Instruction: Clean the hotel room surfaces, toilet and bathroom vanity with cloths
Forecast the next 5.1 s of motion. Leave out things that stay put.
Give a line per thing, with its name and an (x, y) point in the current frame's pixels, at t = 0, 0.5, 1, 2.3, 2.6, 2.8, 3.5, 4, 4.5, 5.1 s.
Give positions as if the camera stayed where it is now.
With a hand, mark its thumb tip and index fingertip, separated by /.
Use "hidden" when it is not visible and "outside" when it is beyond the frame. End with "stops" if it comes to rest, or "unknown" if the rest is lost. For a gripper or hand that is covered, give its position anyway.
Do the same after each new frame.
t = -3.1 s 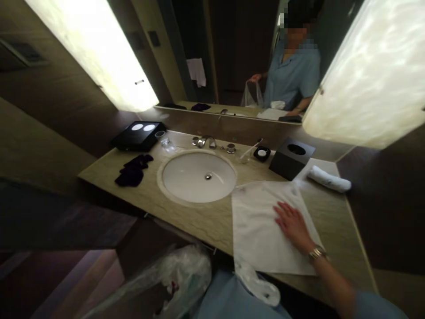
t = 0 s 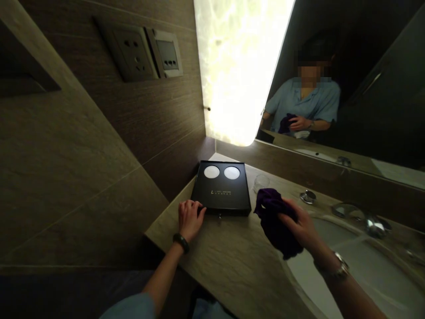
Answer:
purple cleaning cloth: (278, 222) (199, 194) (202, 194) (203, 172) (201, 192) (217, 193) (230, 186) (227, 171) (213, 245) (230, 254)
left hand: (203, 206)/(200, 206) (194, 201)/(195, 193) (189, 195)/(192, 192) (191, 195)/(193, 190) unknown
right hand: (275, 212)/(271, 201) (212, 204)/(203, 197) (214, 204)/(204, 201) (203, 182)/(200, 176) (204, 201)/(197, 195) (217, 192)/(211, 183) (238, 190)/(233, 177) (237, 186)/(232, 172) (247, 244)/(238, 232) (225, 272)/(220, 253)

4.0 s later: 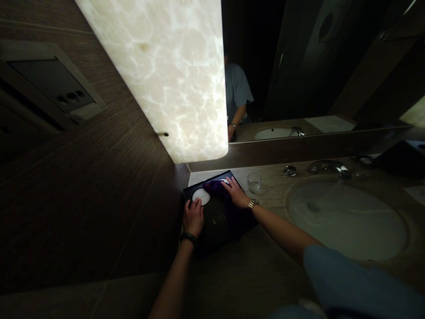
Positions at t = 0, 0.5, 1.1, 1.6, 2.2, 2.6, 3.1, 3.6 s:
purple cleaning cloth: (220, 191) (269, 293) (277, 277) (262, 313) (346, 306) (346, 301) (346, 301) (325, 277)
amenity box drawer with black front: (236, 238) (236, 238) (233, 241) (246, 264) (252, 279) stops
small white wrapped packet: hidden hidden hidden (241, 250) (249, 269) (237, 256) (256, 251) (267, 264)
left hand: (202, 207)/(202, 200) (200, 208)/(196, 200) (237, 243)/(239, 244) (254, 277)/(250, 277) (247, 280)/(243, 264) (236, 258)/(226, 246) (259, 247)/(256, 243) (256, 283)/(258, 287)
right hand: (236, 197)/(224, 186) (285, 254)/(270, 248) (276, 293)/(261, 277) (265, 309)/(247, 304) (301, 264)/(290, 254) (247, 255)/(239, 250) (290, 253)/(277, 233) (314, 267)/(298, 255)

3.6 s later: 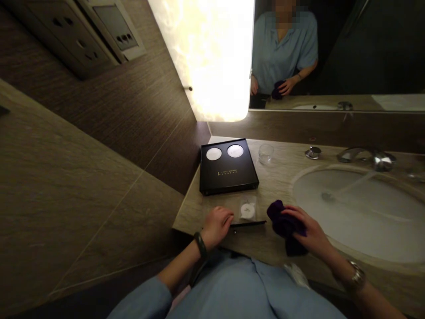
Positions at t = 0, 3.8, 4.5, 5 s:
purple cleaning cloth: (287, 226) (354, 193) stops
amenity box drawer with black front: (234, 218) (236, 174) stops
clear drinking glass: (266, 155) (354, 179) (350, 181) (364, 180)
left hand: (233, 217)/(235, 222) (355, 177)/(350, 181) (352, 173)/(342, 179) (368, 172)/(352, 178)
right hand: (288, 226)/(277, 214) (350, 189)/(347, 189) unknown

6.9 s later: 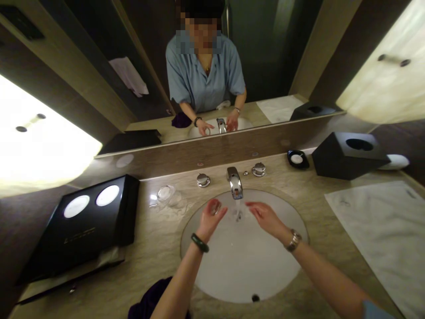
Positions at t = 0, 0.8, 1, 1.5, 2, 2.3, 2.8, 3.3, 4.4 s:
purple cleaning cloth: (154, 300) (154, 300) (154, 300) outside (238, 225) (214, 218) (269, 234) hidden (244, 267)
clear drinking glass: (214, 208) (154, 220) stops
left hand: (225, 208)/(217, 203) (193, 196)/(190, 185) (210, 177)/(203, 168) (151, 245)/(152, 231) outside outside/(168, 294) (216, 303)/(222, 286) (184, 250)/(182, 233) (212, 243)/(215, 229)
right hand: (250, 205)/(245, 201) (222, 179)/(224, 183) (225, 167)/(224, 174) outside (239, 226)/(237, 218) (217, 212)/(218, 205) (287, 249)/(274, 249) unknown

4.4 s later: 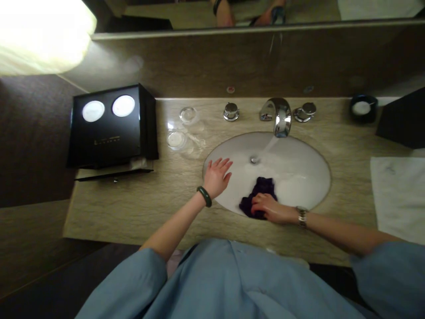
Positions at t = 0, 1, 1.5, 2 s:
purple cleaning cloth: (259, 197) (261, 163) (256, 156) (272, 160)
left hand: (229, 174)/(234, 165) (197, 193)/(197, 188) (233, 162)/(231, 160) (250, 154)/(252, 156)
right hand: (259, 203)/(249, 206) (256, 172)/(255, 158) (258, 163)/(262, 153) (259, 149)/(258, 153)

